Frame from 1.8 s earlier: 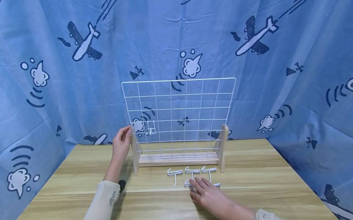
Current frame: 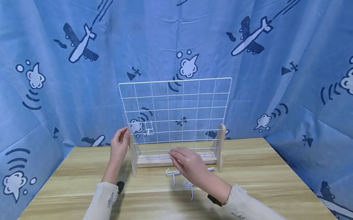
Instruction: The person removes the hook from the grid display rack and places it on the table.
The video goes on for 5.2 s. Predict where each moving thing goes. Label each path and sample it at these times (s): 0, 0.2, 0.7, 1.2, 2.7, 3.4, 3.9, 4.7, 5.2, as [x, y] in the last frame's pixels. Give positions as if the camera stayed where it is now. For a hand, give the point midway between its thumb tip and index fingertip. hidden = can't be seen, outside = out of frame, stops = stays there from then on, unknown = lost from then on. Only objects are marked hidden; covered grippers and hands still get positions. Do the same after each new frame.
white metal hook: [148, 130] [148, 130] [148, 130] [148, 130] [148, 130] [149, 130] [150, 130] [158, 128] [165, 129]
right hand: [176, 156] [171, 150] [161, 139] [154, 135] [154, 130] [154, 128] [154, 129] [163, 128] [170, 130]

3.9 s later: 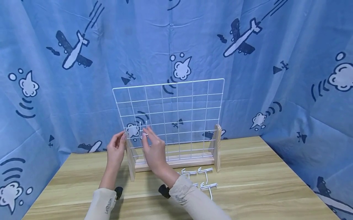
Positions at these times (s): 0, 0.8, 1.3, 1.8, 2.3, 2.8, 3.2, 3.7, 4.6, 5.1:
white metal hook: [146, 133] [153, 130] [160, 131] [166, 136] [167, 144] [168, 156] [170, 167] [170, 179] [170, 187] [170, 187]
right hand: [149, 131] [159, 130] [165, 132] [171, 138] [173, 146] [175, 158] [177, 171] [176, 181] [179, 191] [175, 194]

